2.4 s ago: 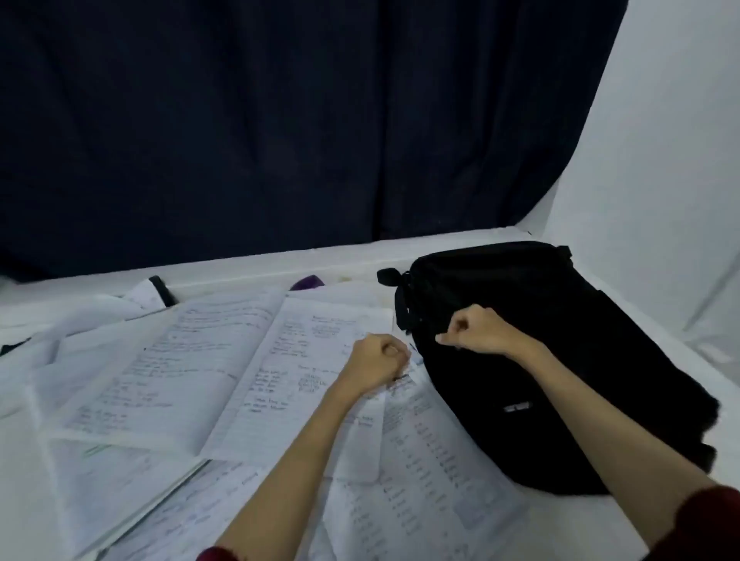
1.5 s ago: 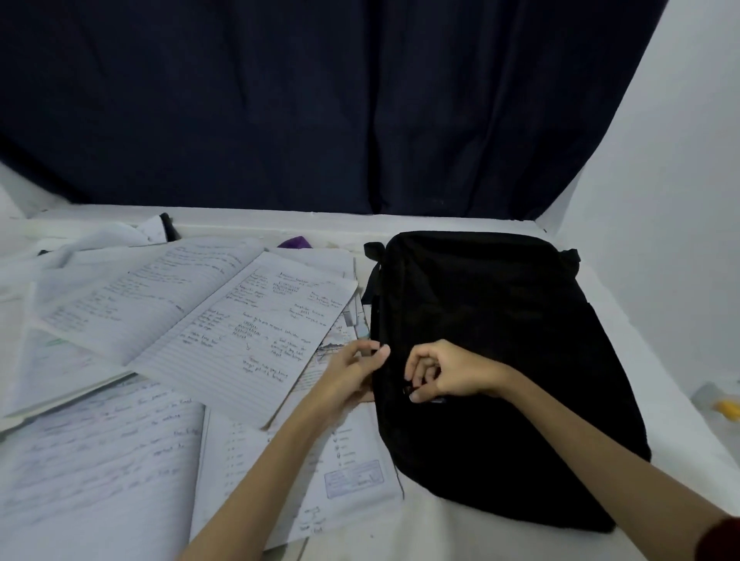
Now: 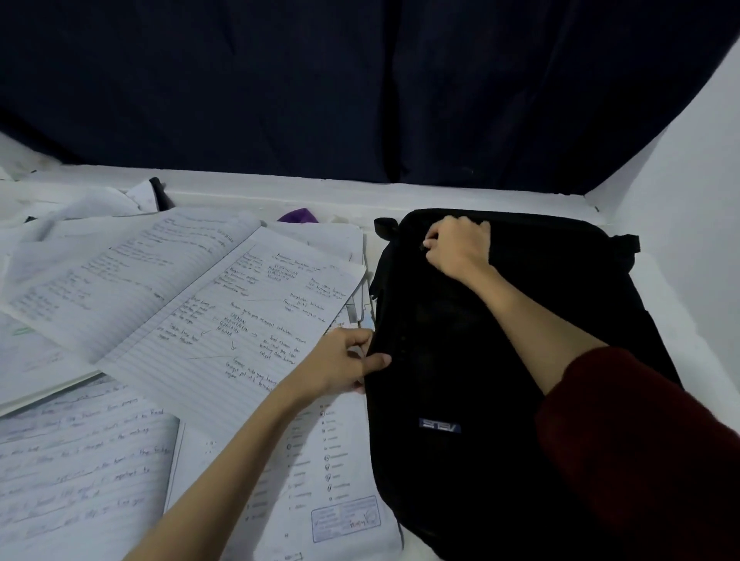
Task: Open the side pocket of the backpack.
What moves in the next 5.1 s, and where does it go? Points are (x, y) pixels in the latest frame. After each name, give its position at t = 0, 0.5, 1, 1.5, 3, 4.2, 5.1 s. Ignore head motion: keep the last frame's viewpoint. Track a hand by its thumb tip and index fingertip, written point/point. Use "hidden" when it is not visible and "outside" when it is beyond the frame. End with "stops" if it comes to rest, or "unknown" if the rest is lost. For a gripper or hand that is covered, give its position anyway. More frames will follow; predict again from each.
black backpack: (515, 387) (524, 377) (527, 376) (529, 370) (529, 394) (520, 389) (520, 400)
left hand: (385, 357)/(368, 365) (404, 334)/(388, 364) (375, 328)/(377, 314) (377, 324)/(381, 314) (389, 371)/(382, 386) (377, 402)/(361, 412) (456, 530)/(476, 527)
right hand: (431, 240)/(427, 237) (380, 271)/(416, 287) (406, 307)/(390, 274) (395, 281)/(391, 275) (383, 425)/(386, 429) (390, 500)/(393, 512) (495, 539)/(495, 552)

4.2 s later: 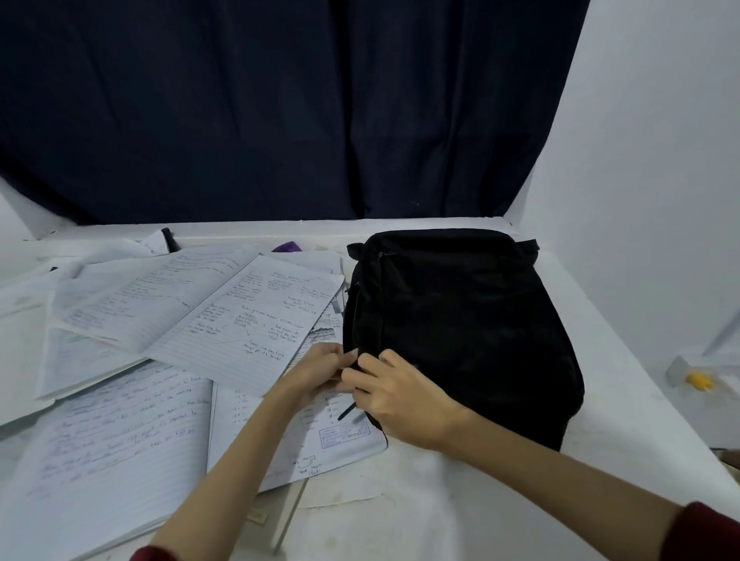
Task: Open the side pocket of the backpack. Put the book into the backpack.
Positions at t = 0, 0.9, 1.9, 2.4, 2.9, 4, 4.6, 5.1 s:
black backpack: (460, 338) (464, 343) (459, 335) (454, 336) (455, 336) (375, 320) stops
teal and white notebook: (202, 307) (202, 307) (202, 307) (202, 307) (202, 307) (202, 307) (213, 298) (281, 310)
left hand: (359, 354)/(348, 360) (418, 411)/(429, 404) (506, 371)/(492, 375) (537, 324)/(522, 330) (516, 273)/(496, 276) (99, 342)/(87, 343) (132, 295)/(137, 288) (218, 325)/(233, 312)
right hand: (373, 403)/(376, 408) (442, 410)/(440, 408) (571, 354)/(578, 364) (557, 321)/(567, 326) (529, 267)/(533, 274) (193, 339)/(200, 336) (162, 251)/(156, 266) (288, 308)/(291, 312)

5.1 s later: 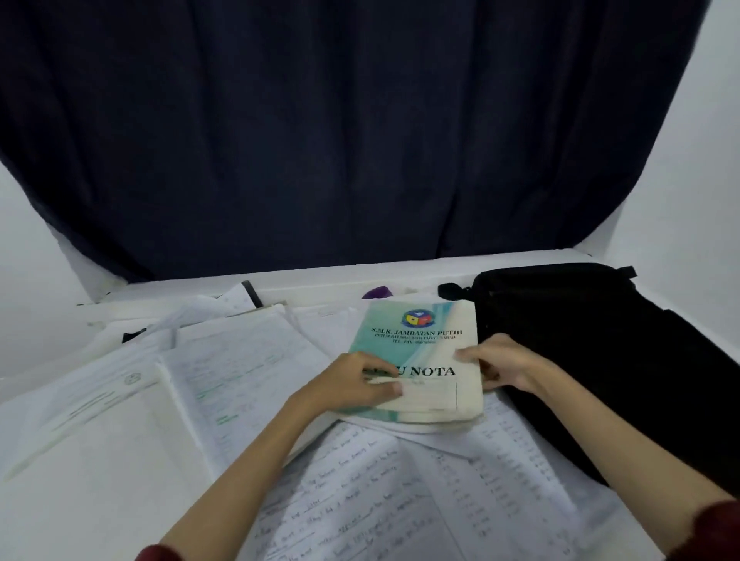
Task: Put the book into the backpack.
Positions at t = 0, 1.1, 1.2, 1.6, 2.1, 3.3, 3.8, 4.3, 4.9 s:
black backpack: (607, 364) (607, 364) (607, 364) (607, 364) (607, 364) (696, 394) (719, 385) (731, 386) outside
teal and white notebook: (414, 361) (320, 299) (324, 300) (326, 299) (456, 277) (693, 365) (625, 375) (591, 378) (582, 343)
left hand: (402, 388)/(398, 371) (280, 290)/(275, 274) (287, 291)/(283, 281) (300, 334)/(293, 323) (420, 297)/(416, 291) (603, 283)/(602, 293) (632, 253)/(607, 248) (651, 253)/(624, 253) (687, 177)/(682, 184)
right hand: (459, 361)/(463, 366) (355, 245)/(353, 250) (353, 252)/(354, 255) (344, 283)/(348, 282) (500, 277)/(497, 257) outside (659, 406)/(638, 420) outside (672, 373)/(685, 355)

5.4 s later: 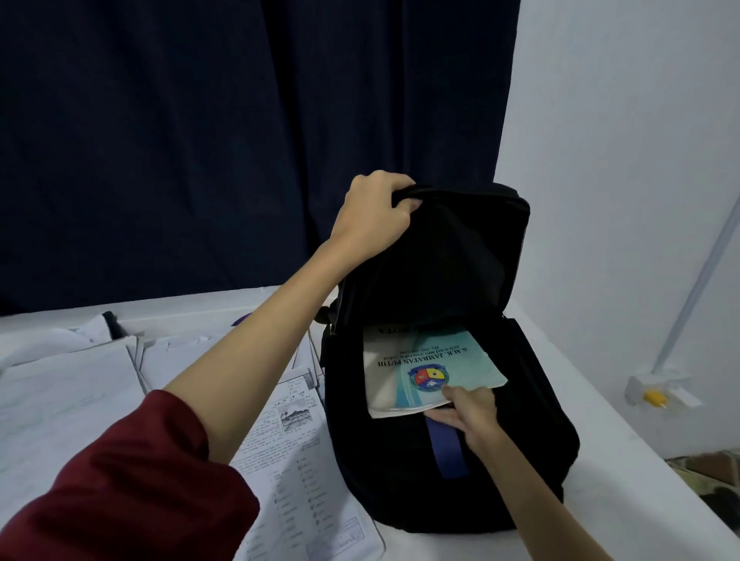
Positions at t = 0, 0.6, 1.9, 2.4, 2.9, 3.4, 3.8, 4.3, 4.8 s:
black backpack: (445, 387) (445, 389) outside stops
teal and white notebook: (64, 416) (64, 416) outside outside (25, 436) outside outside outside (24, 317)
left hand: (414, 195)/(423, 199) (402, 217)/(410, 221) outside outside outside outside outside outside outside
right hand: (441, 386)/(447, 387) (424, 399)/(420, 381) outside outside (114, 423)/(121, 421) (82, 355)/(103, 349) (11, 344)/(30, 331) (12, 362)/(41, 348) (45, 324)/(69, 312)

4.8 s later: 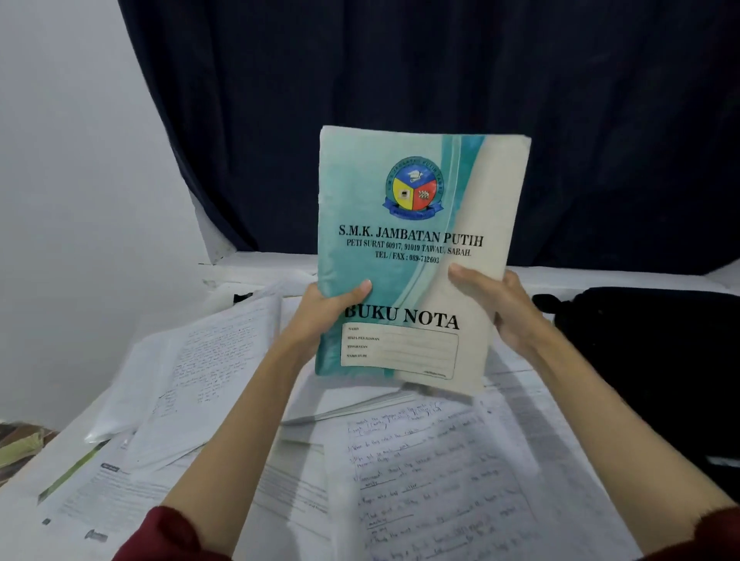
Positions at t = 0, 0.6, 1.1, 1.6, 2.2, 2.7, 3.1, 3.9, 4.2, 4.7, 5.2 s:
black backpack: (659, 376) outside outside outside outside outside outside outside outside (576, 323) (576, 323)
teal and white notebook: (414, 260) outside outside outside outside outside outside outside outside hidden hidden
thick green notebook with loose papers: (243, 370) (243, 370) (243, 370) (243, 370) (243, 370) (243, 370) (243, 370) (243, 370) (243, 370) (243, 370) (290, 358)
left hand: (372, 286)/(369, 278) outside (663, 375)/(669, 387) outside outside outside outside outside outside (501, 364)/(493, 358) (215, 407)/(207, 414)
right hand: (450, 270)/(445, 261) outside outside outside outside outside outside outside/(739, 436) outside (605, 354)/(626, 383) (338, 357)/(346, 368)

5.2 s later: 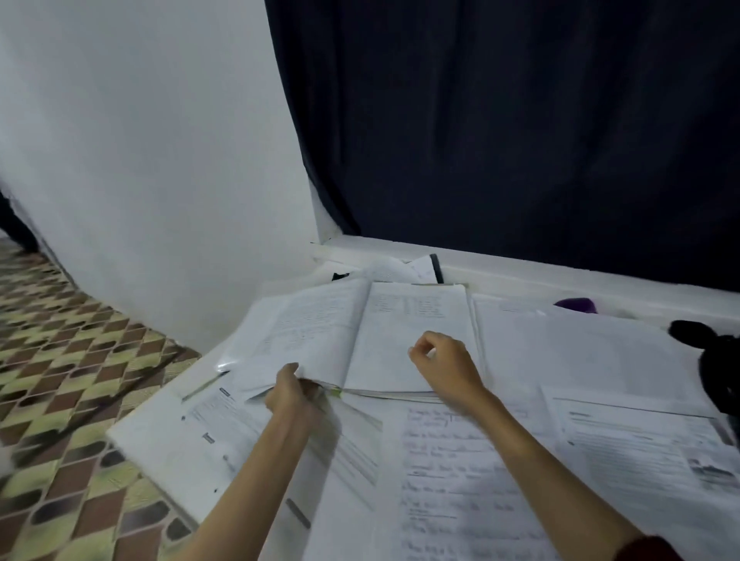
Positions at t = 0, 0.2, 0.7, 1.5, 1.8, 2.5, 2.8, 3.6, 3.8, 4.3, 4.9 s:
thick green notebook with loose papers: (358, 335) (337, 331) (353, 286) (403, 306) (435, 218) (484, 204) (494, 204) (481, 218) (482, 215) (480, 216) outside
left hand: (301, 365)/(295, 370) (292, 350)/(263, 349) (404, 344)/(413, 319) (400, 304)/(395, 298) (435, 237)/(435, 225) (474, 156)/(465, 176) (483, 141)/(482, 166) (487, 251)/(476, 242) (486, 257)/(479, 251) (478, 271)/(474, 263) (703, 260)/outside
right hand: (411, 345)/(418, 357) (407, 337)/(411, 349) (491, 262)/(465, 289) (478, 333)/(487, 342) (528, 241)/(530, 255) (560, 197)/(578, 202) (567, 206)/(576, 212) (557, 250)/(580, 254) (551, 237)/(586, 250) (545, 268)/(550, 262) outside

